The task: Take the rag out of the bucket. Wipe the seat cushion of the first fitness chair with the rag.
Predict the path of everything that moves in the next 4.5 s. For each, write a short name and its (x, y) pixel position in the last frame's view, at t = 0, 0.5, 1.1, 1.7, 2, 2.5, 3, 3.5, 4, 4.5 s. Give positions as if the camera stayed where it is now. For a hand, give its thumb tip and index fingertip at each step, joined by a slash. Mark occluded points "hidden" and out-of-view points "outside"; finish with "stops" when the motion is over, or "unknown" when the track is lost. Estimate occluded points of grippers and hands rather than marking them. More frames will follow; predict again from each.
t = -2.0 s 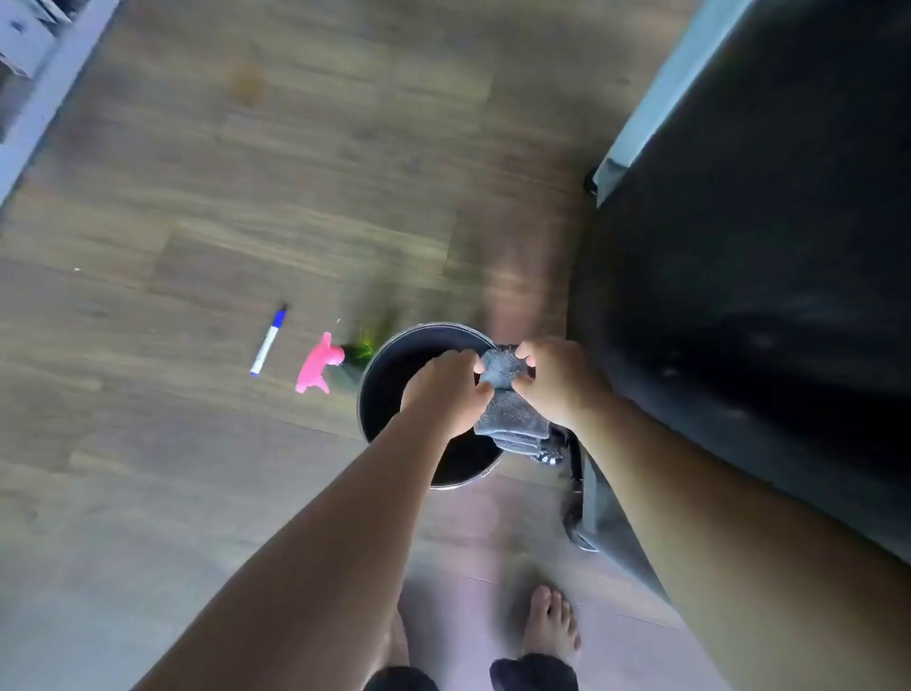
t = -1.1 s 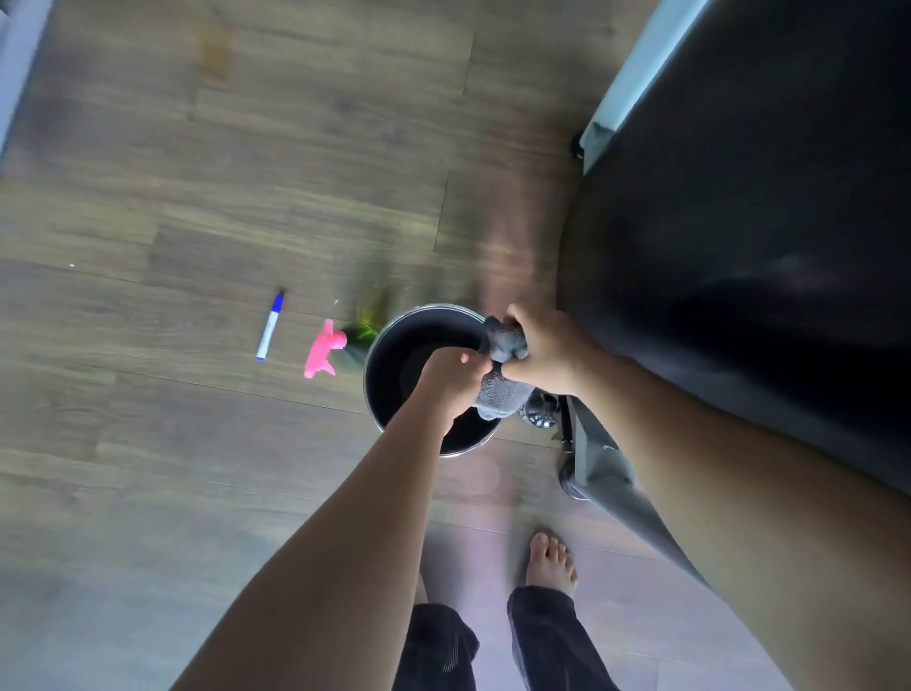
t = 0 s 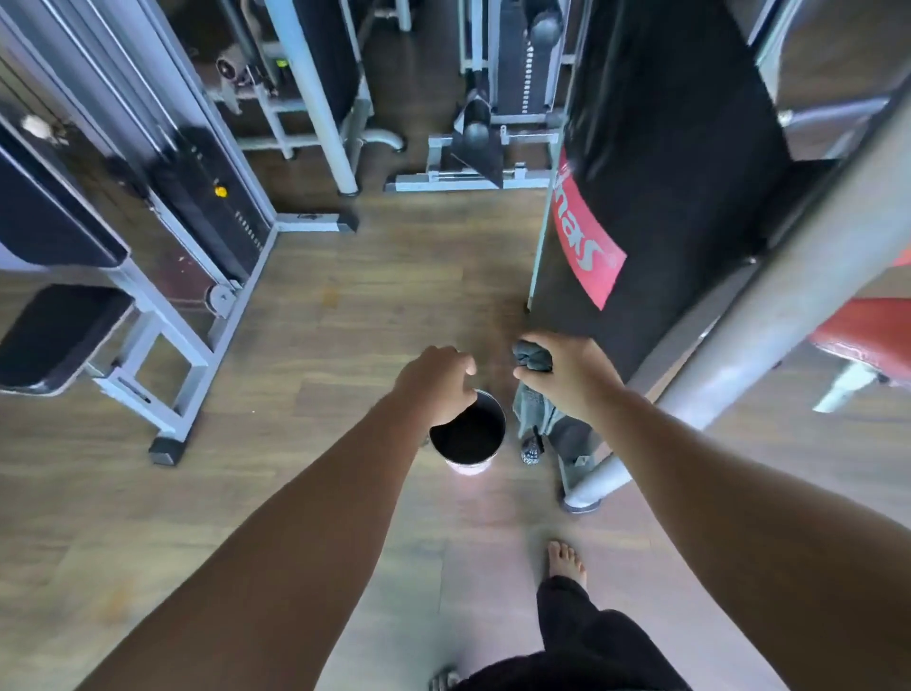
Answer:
gray rag: (534, 398) (716, 578) outside outside outside outside outside outside outside outside
left hand: (467, 385)/(470, 369) (617, 509)/(625, 479) outside outside outside outside outside (906, 349)/(878, 331) (903, 344)/(872, 325) (902, 345)/(867, 327)
right hand: (516, 373)/(518, 344) (720, 543)/(731, 501) outside outside outside outside outside outside outside outside

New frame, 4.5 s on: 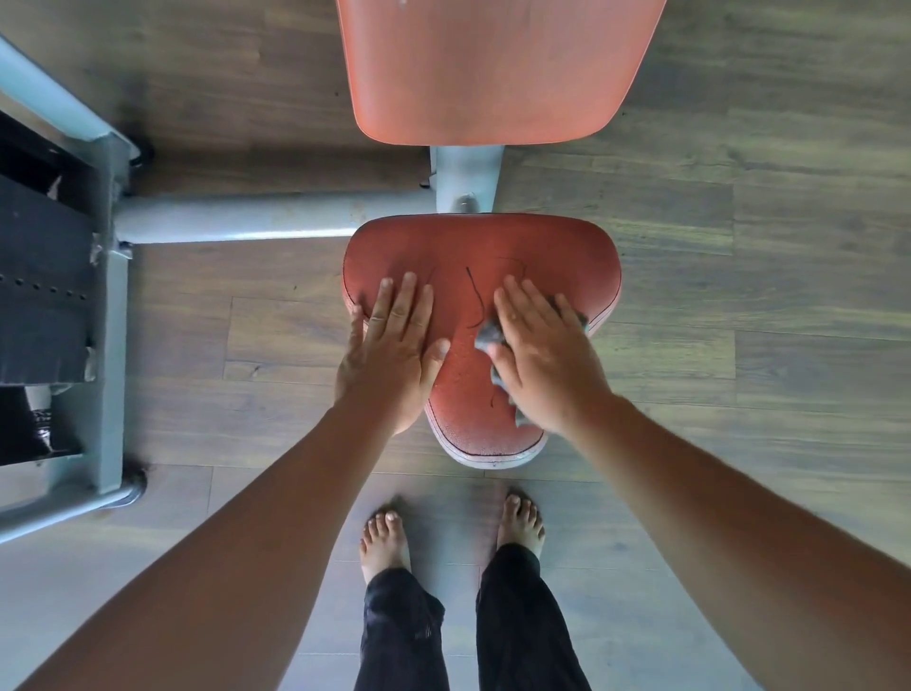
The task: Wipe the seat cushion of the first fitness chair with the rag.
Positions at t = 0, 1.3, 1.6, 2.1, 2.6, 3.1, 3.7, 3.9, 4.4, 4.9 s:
gray rag: (491, 339) (494, 237) (476, 301) (468, 269) (471, 244) (505, 241) (524, 312) (541, 252) (494, 298) (479, 305)
left hand: (441, 336)/(420, 283) (436, 295)/(411, 242) (434, 295)/(411, 244) (435, 294)/(410, 243) (434, 293)/(411, 241) (434, 294)/(410, 243) (434, 296)/(410, 245) (436, 295)/(411, 245) (436, 295)/(411, 243) (432, 301)/(403, 246)
right hand: (498, 342)/(509, 294) (503, 244)/(518, 204) (484, 310)/(491, 267) (476, 276)/(484, 233) (480, 247)/(484, 210) (511, 249)/(529, 208) (534, 319)/(544, 274) (549, 260)/(562, 220) (503, 307)/(513, 263) (487, 315)/(501, 268)

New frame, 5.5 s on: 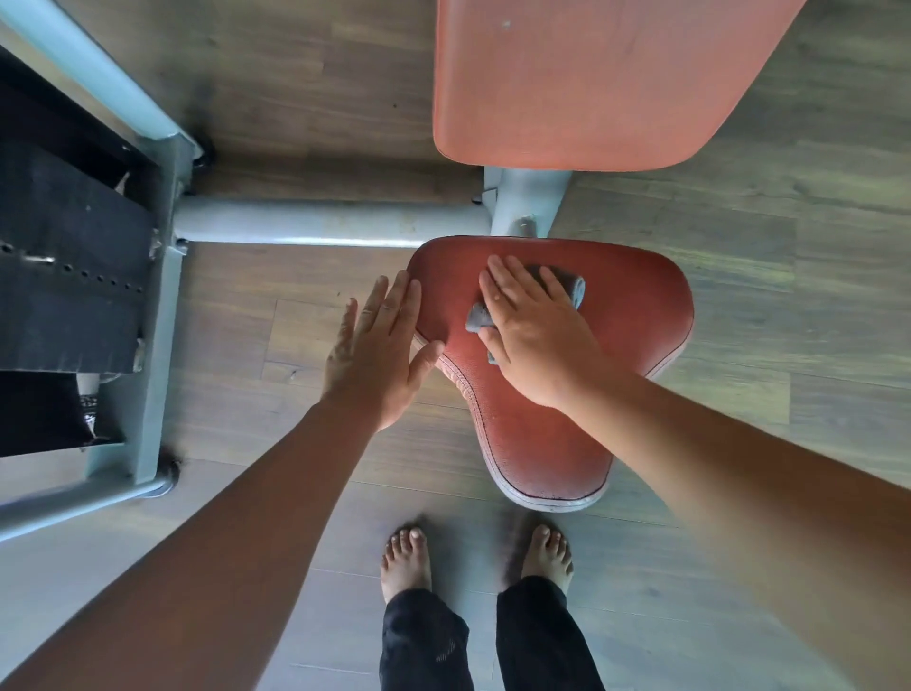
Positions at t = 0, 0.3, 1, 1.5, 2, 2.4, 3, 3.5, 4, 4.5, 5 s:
gray rag: (478, 316) (458, 256) (427, 320) (423, 281) (463, 345) (489, 395) (485, 394) (493, 372) (518, 363) (531, 396) (550, 390)
left hand: (438, 338)/(409, 278) (434, 339)/(404, 276) (430, 345)/(393, 283) (440, 358)/(392, 289) (469, 401)/(415, 341) (481, 442)/(450, 382) (495, 467)/(460, 401) (499, 484)/(463, 414) (504, 481)/(469, 413) (504, 462)/(468, 394) (510, 451)/(473, 383)
right hand: (487, 324)/(492, 275) (466, 263)/(473, 222) (431, 323)/(419, 276) (425, 286)/(415, 241) (471, 352)/(443, 306) (490, 410)/(469, 351) (479, 398)/(469, 344) (494, 386)/(494, 331) (517, 379)/(521, 327) (529, 420)/(530, 361) (543, 407)/(547, 347)

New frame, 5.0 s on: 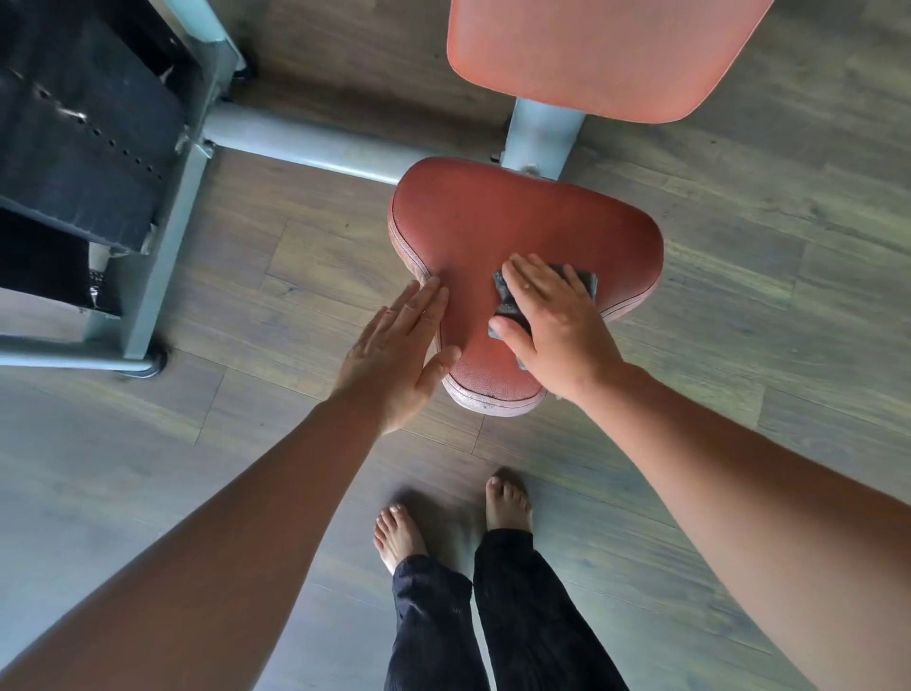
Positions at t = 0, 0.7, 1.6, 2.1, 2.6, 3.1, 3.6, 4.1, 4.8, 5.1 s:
gray rag: (507, 303) (527, 302) (556, 382) (563, 354) (529, 409) (558, 370) (554, 383) (615, 311) (577, 344) (571, 358)
left hand: (455, 343)/(438, 285) (477, 368)/(475, 302) (529, 331)/(545, 291) (533, 345)/(547, 289) (532, 350)/(548, 291) (531, 330)/(547, 288) (531, 330)/(549, 290) (536, 344)/(549, 292) (533, 342)/(549, 291) (532, 332)/(547, 287)
right hand: (496, 316)/(513, 265) (531, 298)/(525, 293) (593, 374)/(596, 355) (577, 370)/(600, 336) (524, 417)/(568, 390) (559, 390)/(589, 358) (553, 401)/(584, 369) (612, 326)/(658, 307) (578, 359)/(615, 329) (571, 373)/(594, 336)

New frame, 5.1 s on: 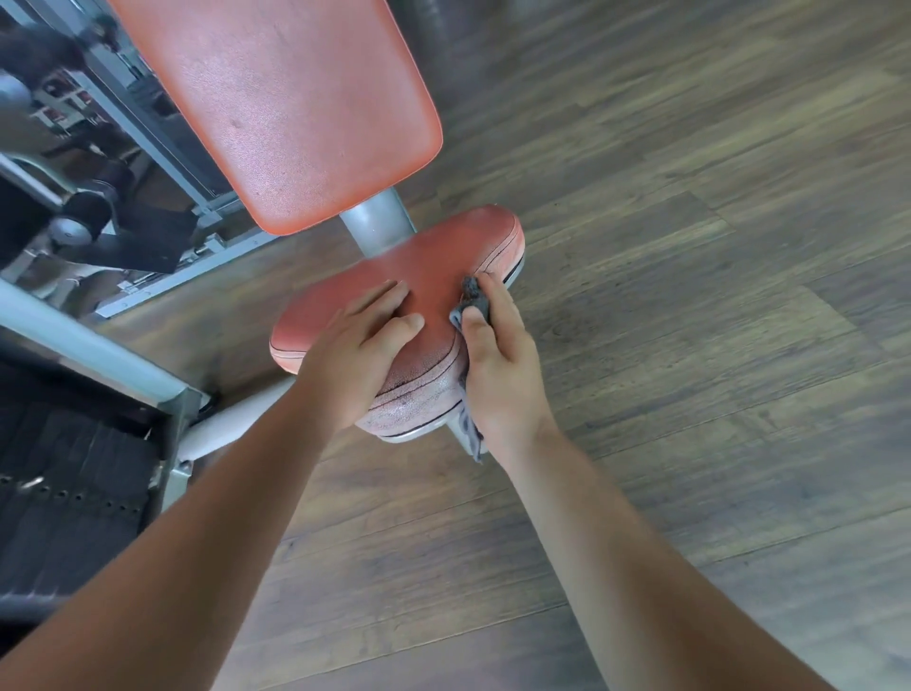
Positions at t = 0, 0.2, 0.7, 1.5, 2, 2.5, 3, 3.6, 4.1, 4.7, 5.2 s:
gray rag: (467, 305) (472, 346) (440, 336) (264, 419) (350, 442) (367, 425) (359, 421) (372, 428) (373, 405) (381, 434) (376, 411)
left hand: (416, 315)/(408, 280) (415, 311)/(406, 280) (402, 259)/(416, 237) (194, 376)/(200, 345) (312, 434)/(307, 409) (314, 408)/(299, 379) (295, 409)/(299, 380) (301, 420)/(309, 388) (303, 402)/(304, 379) (308, 434)/(312, 399) (304, 411)/(319, 377)
right hand: (470, 309)/(475, 275) (480, 323)/(476, 292) (397, 240)/(395, 214) (297, 313)/(292, 308) (345, 365)/(323, 352) (333, 371)/(326, 353) stops

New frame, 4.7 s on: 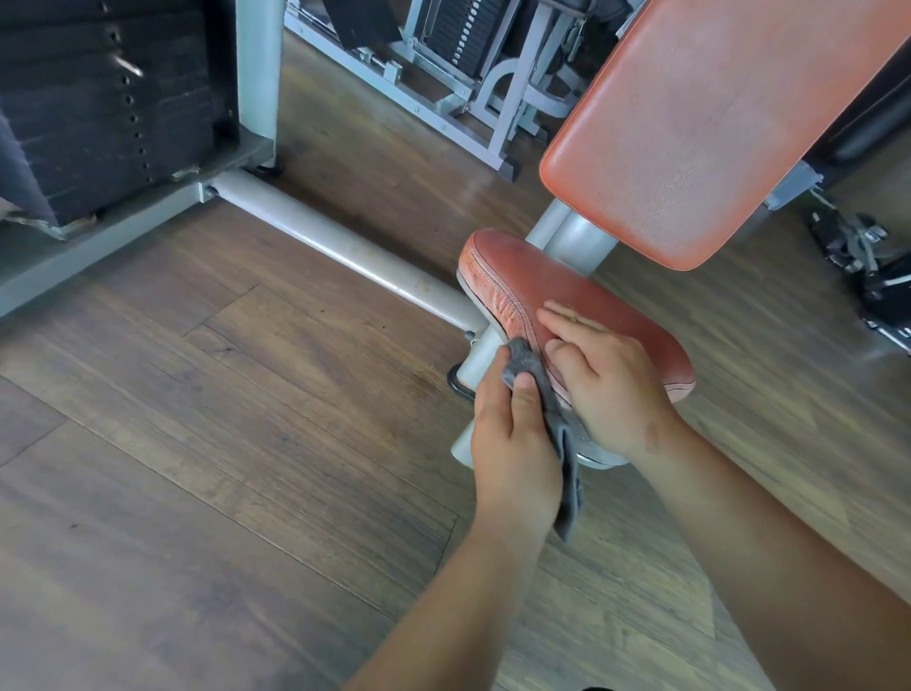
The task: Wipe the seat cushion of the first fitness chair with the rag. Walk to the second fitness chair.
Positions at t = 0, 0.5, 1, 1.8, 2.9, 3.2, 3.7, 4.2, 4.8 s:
gray rag: (558, 427) (539, 396) (543, 398) (620, 285) hidden hidden hidden outside outside
left hand: (521, 370)/(514, 338) (507, 341)/(512, 320) (513, 344)/(522, 326) (610, 191)/(621, 226) unknown
right hand: (560, 342)/(539, 313) (558, 341)/(539, 314) (559, 341)/(540, 314) (661, 210)/(620, 217) unknown

